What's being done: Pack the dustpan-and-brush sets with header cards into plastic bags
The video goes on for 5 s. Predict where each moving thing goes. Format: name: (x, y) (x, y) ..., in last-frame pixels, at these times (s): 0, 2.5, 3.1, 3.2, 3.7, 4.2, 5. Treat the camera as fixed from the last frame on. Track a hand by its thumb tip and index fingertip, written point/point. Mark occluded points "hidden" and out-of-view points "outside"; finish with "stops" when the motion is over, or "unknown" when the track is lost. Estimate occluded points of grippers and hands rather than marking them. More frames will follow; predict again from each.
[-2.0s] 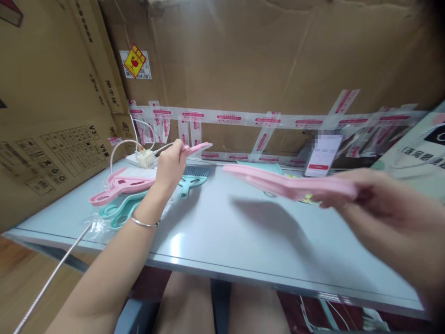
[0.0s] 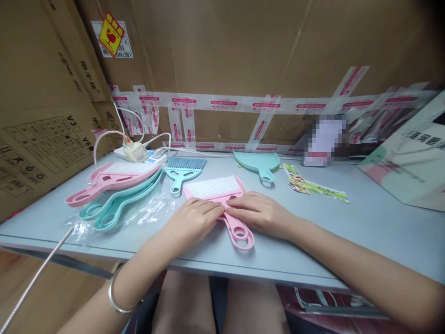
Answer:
pink dustpan: (221, 201) (120, 172) stops
pink brush with white bristles: (217, 195) (123, 166) stops
teal dustpan: (259, 163) (259, 163) (233, 188) (234, 187) (235, 189) (234, 195) (231, 190)
teal brush with blue bristles: (183, 171) (183, 171) (184, 169) (185, 170) (188, 170) (238, 181) (232, 185)
left hand: (219, 220)/(225, 211) (149, 193)/(156, 171) (177, 187)/(180, 187) (175, 186)/(177, 184) (173, 179)/(174, 178) (224, 195)/(228, 192) (211, 221)/(229, 207)
right hand: (238, 218)/(228, 212) (270, 179)/(271, 181) (240, 232)/(232, 232) (237, 232)/(229, 231) (247, 220)/(239, 210) (255, 194)/(262, 166) (243, 203)/(237, 201)

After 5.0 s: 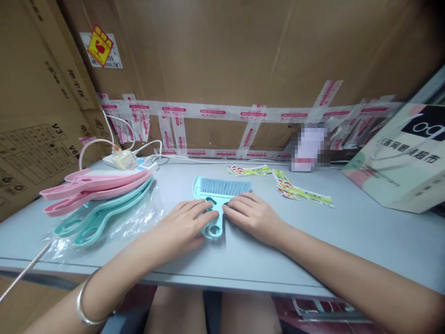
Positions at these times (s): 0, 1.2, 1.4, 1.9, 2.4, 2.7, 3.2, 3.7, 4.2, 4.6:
yellow-green header card: (311, 197) (311, 197) (311, 197) (311, 197) (311, 197) (311, 197) (311, 197) (301, 166) (228, 185) (222, 188)
left hand: (199, 232)/(217, 217) (195, 213)/(198, 213) (198, 209)/(206, 202) (200, 211)/(203, 218) (198, 209)/(208, 209) (216, 241)/(211, 226) (208, 233)/(202, 229) (194, 222)/(195, 222) (192, 218)/(194, 219) (190, 216)/(192, 218)
right hand: (231, 212)/(225, 210) (221, 215)/(212, 207) (222, 217)/(212, 209) (220, 216)/(210, 216) (219, 214)/(209, 211) (283, 178)/(287, 176) (300, 197)/(304, 194) (300, 164)/(296, 170) (229, 181)/(221, 185) (226, 195)/(217, 185)

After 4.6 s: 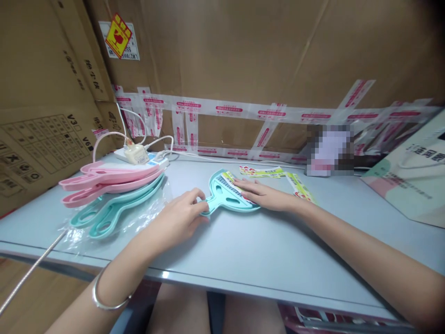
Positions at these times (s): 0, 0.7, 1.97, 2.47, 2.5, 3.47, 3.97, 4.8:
pink dustpan: (117, 177) (117, 177) hidden (235, 218) (235, 219) (237, 216) (237, 218) (234, 219)
pink brush with white bristles: (120, 172) (120, 172) hidden (234, 209) (235, 211) (237, 210) (236, 211) (233, 214)
teal dustpan: (232, 198) (221, 192) (204, 175) stops
teal brush with blue bristles: (228, 194) (218, 190) (198, 171) stops
yellow-green header card: (235, 187) (226, 182) (203, 165) stops
yellow-green header card: (300, 187) (300, 187) hidden (298, 187) (299, 188) (304, 189) (267, 190) (239, 203)
left hand: (203, 215)/(205, 217) (197, 213)/(194, 216) unknown
right hand: (239, 195)/(228, 184) (262, 168)/(254, 156) (267, 169)/(261, 165) (296, 183)/(307, 183) (296, 185)/(309, 186) (306, 197)/(299, 187) (268, 200)/(260, 176) (242, 205)/(244, 202)

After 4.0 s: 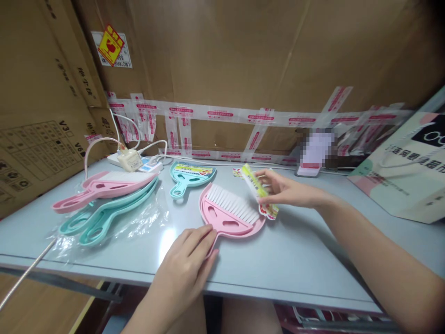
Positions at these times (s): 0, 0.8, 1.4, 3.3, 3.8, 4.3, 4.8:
pink dustpan: (229, 220) (230, 221) (233, 220) (190, 173) stops
pink brush with white bristles: (229, 213) (229, 216) (232, 214) (189, 170) stops
pink dustpan-and-brush set: (113, 186) (113, 186) (113, 186) hidden hidden (227, 173) (227, 209)
yellow-green header card: (259, 191) (234, 205) (236, 204) (192, 164) stops
yellow-green header card: (258, 172) (258, 172) (258, 172) (258, 172) (255, 172) (271, 168) (262, 152)
left hand: (212, 251)/(222, 233) (210, 251)/(220, 233) (208, 254)/(213, 238) unknown
right hand: (258, 201)/(251, 179) (234, 207)/(237, 204) (238, 192)/(236, 194) unknown

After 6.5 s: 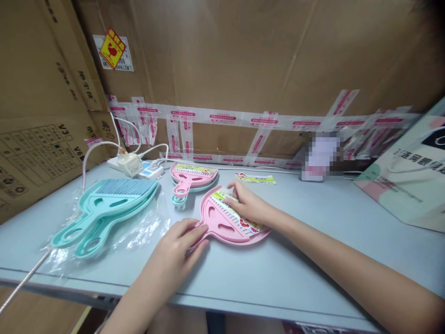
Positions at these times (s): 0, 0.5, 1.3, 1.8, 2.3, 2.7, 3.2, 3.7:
pink dustpan-and-brush set: (229, 220) (233, 205) (198, 171) stops
teal dustpan-and-brush set: (115, 199) (115, 199) (115, 199) (117, 197) (123, 187) (244, 225) (240, 218) (242, 221)
yellow-green header card: (236, 211) (243, 195) (204, 166) stops
yellow-green header card: (255, 179) (255, 179) (250, 182) (256, 181) (262, 177) (269, 172) (251, 207) (272, 202)
left hand: (203, 240)/(210, 228) (194, 228)/(204, 217) (180, 176)/(173, 164) (122, 207)/(120, 203) (111, 227)/(121, 212) (229, 242)/(239, 241) (213, 235)/(213, 219) (205, 236)/(214, 217)
right hand: (226, 199)/(227, 192) (277, 153)/(280, 154) (256, 185)/(252, 180) (260, 189)/(262, 184) unknown

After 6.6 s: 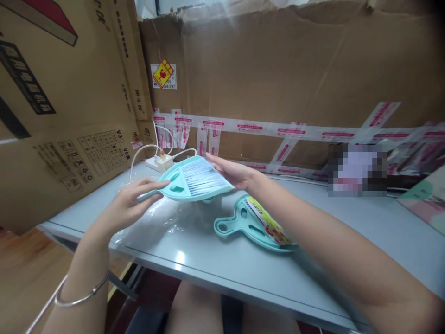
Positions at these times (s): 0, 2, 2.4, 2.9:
teal dustpan-and-brush set: (193, 181) (291, 190) (284, 178) (288, 194)
clear plastic bag: (149, 218) (156, 193) (179, 192) (190, 185)
left hand: (159, 194)/(169, 181) (158, 192)/(164, 186) (228, 204)/(232, 209) (247, 208)/(254, 199)

